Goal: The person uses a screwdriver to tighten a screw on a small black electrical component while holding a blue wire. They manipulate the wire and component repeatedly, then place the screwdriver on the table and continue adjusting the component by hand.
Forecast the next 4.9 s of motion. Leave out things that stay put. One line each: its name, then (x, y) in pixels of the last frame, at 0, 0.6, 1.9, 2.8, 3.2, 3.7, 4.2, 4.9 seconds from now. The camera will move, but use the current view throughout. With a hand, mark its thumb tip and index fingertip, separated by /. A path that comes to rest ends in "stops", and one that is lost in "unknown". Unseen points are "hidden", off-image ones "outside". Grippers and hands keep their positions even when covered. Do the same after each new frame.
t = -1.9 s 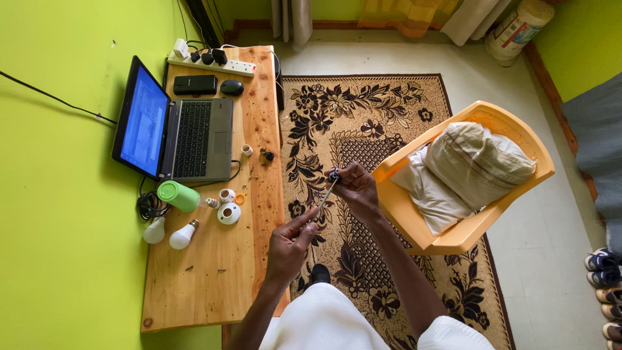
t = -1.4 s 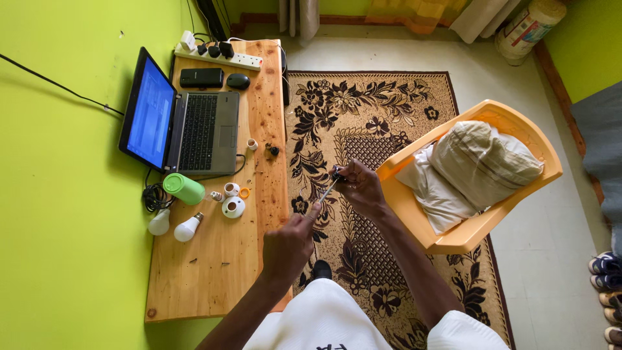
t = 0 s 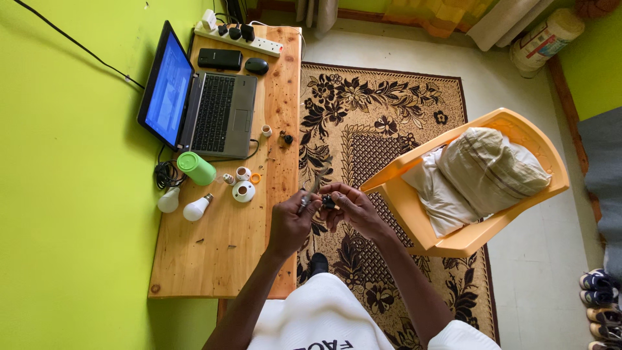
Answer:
clear-handled screwdriver: (311, 192) (314, 189) (340, 204) (338, 207) (333, 205) (332, 207) (333, 204) (330, 208)
black socket component with blue wire: (328, 202) (324, 204) (361, 176) (360, 178) (356, 181) (357, 179) (353, 180) (351, 182)
left hand: (317, 202)/(317, 203) (314, 200)/(315, 194) (324, 224)/(334, 222) (325, 231)/(333, 205) (310, 238)/(331, 208) (314, 224)/(328, 206) (323, 230)/(326, 200) (321, 230)/(323, 210)
right hand: (337, 194)/(321, 193) (330, 204)/(321, 192) (359, 185)/(363, 171) (358, 189)/(362, 175) (354, 188)/(358, 179) (355, 189)/(359, 176) (350, 187)/(354, 179) (350, 191)/(353, 181)

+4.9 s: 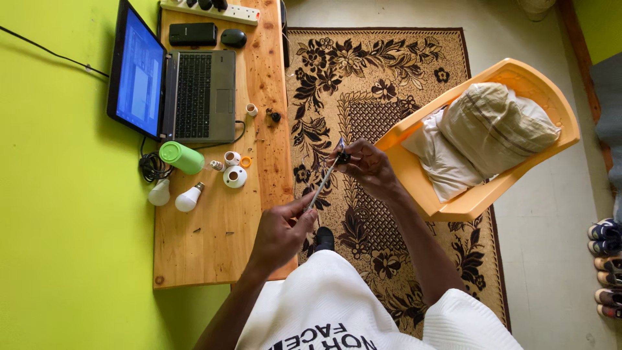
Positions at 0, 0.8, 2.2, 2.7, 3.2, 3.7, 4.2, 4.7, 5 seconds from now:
clear-handled screwdriver: (321, 187) (319, 183) (290, 171) (234, 195) (181, 219) (181, 234) (224, 227) (198, 219) (176, 223)
black socket component with blue wire: (343, 157) (341, 155) (325, 190) (312, 192) (293, 200) (293, 208) (302, 187) (281, 192) (261, 199)
left hand: (313, 210)/(315, 189) (308, 209)/(315, 174) (314, 187)/(312, 187) (301, 194)/(301, 195) (280, 211)/(285, 210) (266, 229)/(270, 221) (274, 219)/(269, 220) (264, 212)/(258, 208) (264, 205)/(261, 200)
right hand: (343, 166)/(345, 155) (339, 165)/(341, 156) (336, 181)/(317, 187) (320, 180)/(308, 184) (291, 207)/(294, 202) (299, 197)/(292, 204) (309, 183)/(293, 184) (279, 197)/(281, 193) (263, 203)/(269, 200)

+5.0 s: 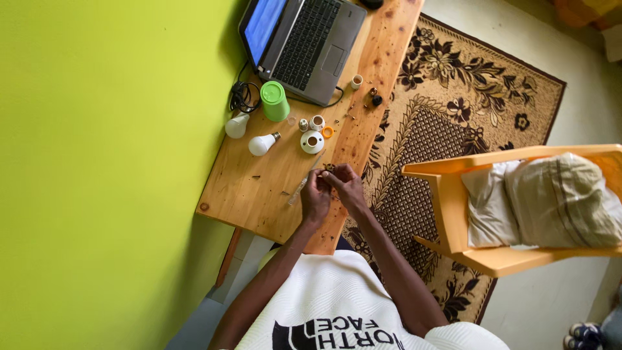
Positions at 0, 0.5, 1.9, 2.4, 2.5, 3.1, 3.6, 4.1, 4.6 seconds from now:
black socket component with blue wire: (328, 169) (313, 163) (299, 166) (257, 152) (264, 152) (277, 149) (279, 149) (292, 146) (293, 144)
round white lamp holder base: (312, 142) (312, 142) (312, 142) (312, 142) (312, 142) (312, 142) (309, 129) (314, 140) (328, 139)
left hand: (332, 178)/(329, 172) (316, 170)/(318, 166) (298, 175)/(296, 167) (272, 149)/(271, 155) (279, 149)/(277, 159) (277, 158)/(277, 146) (269, 154)/(278, 141) (288, 154)/(289, 146) (291, 149)/(297, 141)
right hand: (326, 173)/(330, 173) (326, 140)/(331, 137) (322, 153)/(318, 151) (372, 188)/(370, 192) (374, 181)/(372, 190) (316, 145)/(323, 134) (300, 138)/(320, 123) (310, 155)/(324, 125) (319, 155)/(338, 124)

